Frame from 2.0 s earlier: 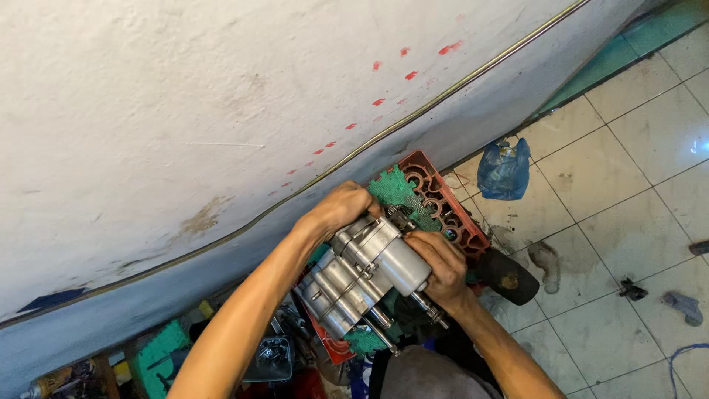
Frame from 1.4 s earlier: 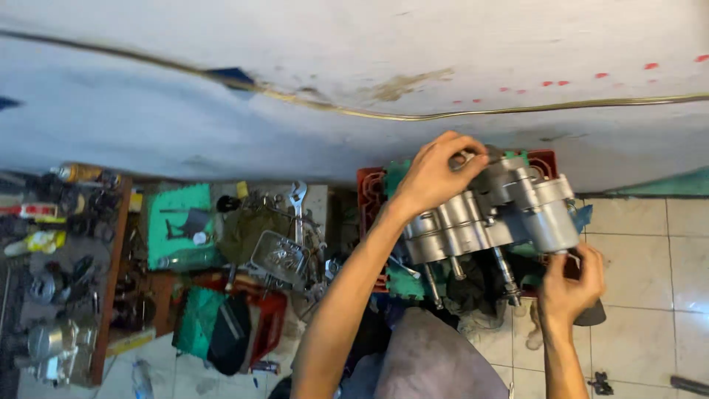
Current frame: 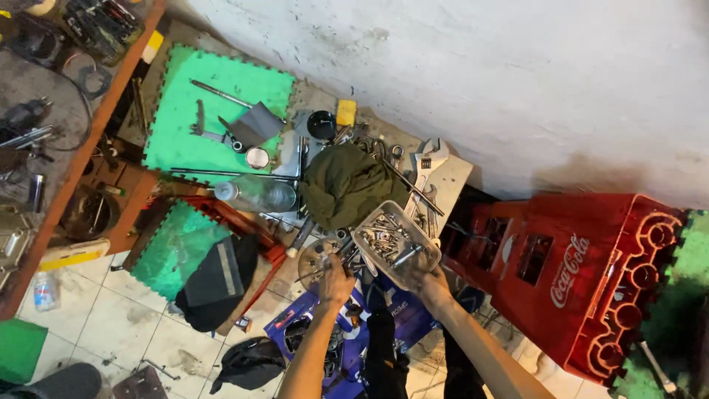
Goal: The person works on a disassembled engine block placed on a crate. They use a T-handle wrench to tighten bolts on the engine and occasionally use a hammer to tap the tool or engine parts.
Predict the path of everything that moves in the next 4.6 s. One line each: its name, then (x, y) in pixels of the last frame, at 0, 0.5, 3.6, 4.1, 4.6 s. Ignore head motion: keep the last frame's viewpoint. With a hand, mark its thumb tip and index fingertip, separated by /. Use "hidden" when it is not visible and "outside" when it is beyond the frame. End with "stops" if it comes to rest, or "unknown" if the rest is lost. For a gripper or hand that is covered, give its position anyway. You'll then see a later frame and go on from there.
long T-handle wrench: (352, 244) (368, 228) hidden (337, 384) hidden
clear plastic tray of bolts: (395, 244) (459, 281) (402, 207) (398, 190) (437, 183)
right hand: (410, 268)/(410, 261) (478, 317)/(483, 300) (402, 232)/(400, 231) (426, 225)/(408, 234) (500, 343)/(475, 333)

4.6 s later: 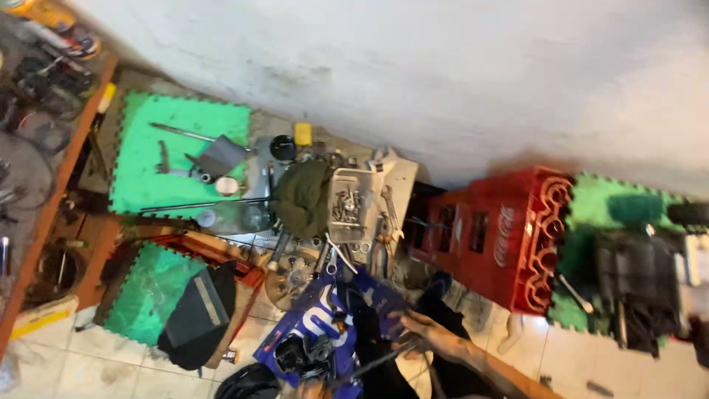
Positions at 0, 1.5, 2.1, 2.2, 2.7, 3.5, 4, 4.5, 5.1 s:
right hand: (407, 318)/(394, 315) outside outside outside outside outside outside outside outside

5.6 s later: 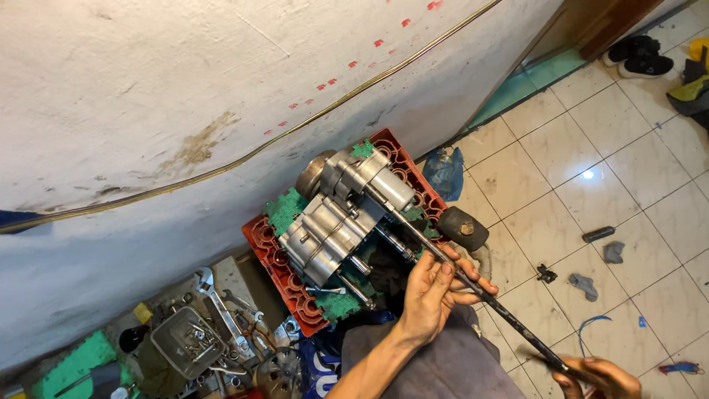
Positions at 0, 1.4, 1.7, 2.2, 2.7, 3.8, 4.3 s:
left hand: (448, 262)/(457, 255) (445, 255)/(451, 248) (442, 255)/(448, 245) (443, 249)/(449, 240) (442, 248)/(447, 238) (438, 244)/(444, 233) (455, 261)/(458, 251)
right hand: (565, 372)/(588, 364) (541, 355)/(562, 348) (564, 357)/(597, 362) (563, 363)/(589, 366) (568, 350)/(592, 362) (577, 343)/(595, 349) (554, 351)/(521, 344)

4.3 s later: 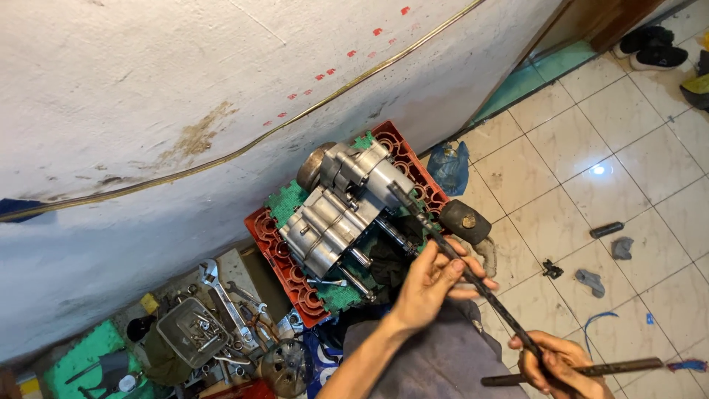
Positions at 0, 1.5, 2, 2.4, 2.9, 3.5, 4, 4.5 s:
long T-handle wrench: (476, 282) (483, 284) (418, 334) (388, 329) (359, 324) (325, 318) (325, 314) (325, 310)
dark cleaning rag: (390, 258) (390, 258) (390, 258) (390, 258) (426, 316) (376, 194) (371, 188) (355, 182)
left hand: (449, 258)/(453, 248) (395, 290)/(394, 283) (367, 293)/(383, 300) (303, 291)/(313, 295) (308, 277)/(314, 272) (314, 268)/(320, 257) (314, 265)/(320, 256) (311, 262)/(320, 255)
right hand: (553, 349)/(521, 342) (548, 350)/(524, 335) (474, 377)/(460, 345) (433, 269)/(436, 254) (444, 285)/(446, 271) (359, 200)/(365, 181) (365, 178)/(372, 171) (354, 184)/(362, 164)

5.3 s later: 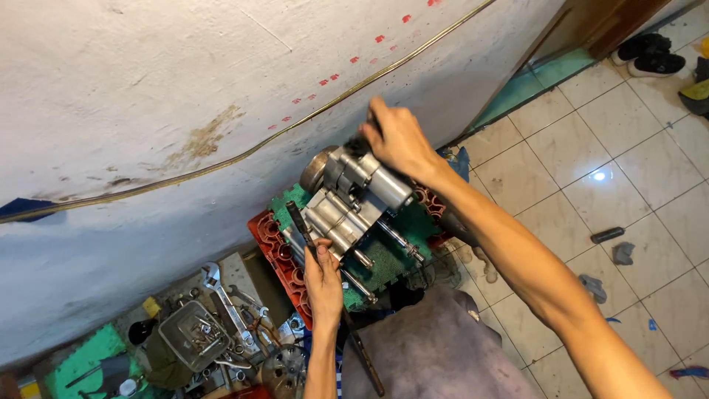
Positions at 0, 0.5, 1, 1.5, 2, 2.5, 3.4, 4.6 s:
long T-handle wrench: (335, 297) (328, 317) (381, 301) (443, 296) (441, 293) (439, 292) (432, 283) (428, 291)
dark cleaning rag: (361, 142) (418, 214) (410, 242) stops
left hand: (323, 249)/(331, 246) (300, 280)/(314, 274) (338, 250)/(358, 257) (390, 250)/(401, 240) (383, 241)/(397, 231) (382, 239)/(393, 231) (417, 270)/(426, 267) (414, 271)/(423, 269)
right hand: (363, 129)/(377, 117) (421, 221)/(421, 219) (433, 313)/(427, 296) (457, 317)/(452, 300) (450, 314)/(451, 293) (451, 311)/(451, 290) (446, 305)/(435, 293) (447, 245)/(450, 230)

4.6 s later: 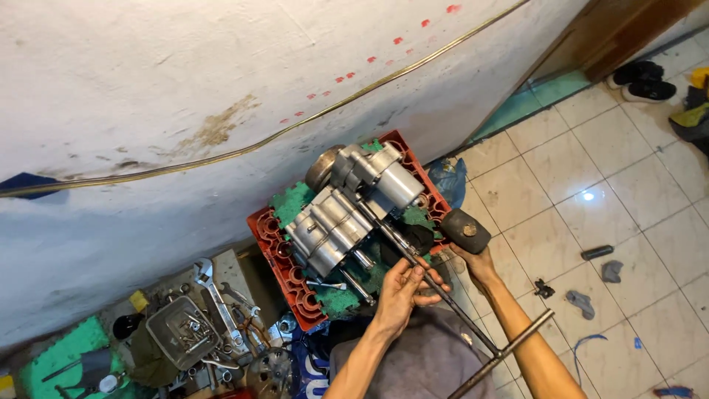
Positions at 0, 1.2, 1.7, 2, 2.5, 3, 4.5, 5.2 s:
rubber mallet with wooden handle: (465, 232) (426, 133) (421, 147) (412, 155) (433, 130) (447, 199) (421, 189) (421, 189)
right hand: (451, 244)/(454, 229) (445, 155)/(437, 126) (444, 169)/(438, 133) (441, 171)/(437, 120) (446, 152)/(451, 119) (445, 216)/(450, 216) (477, 368)/(487, 349) (484, 367)/(495, 336)

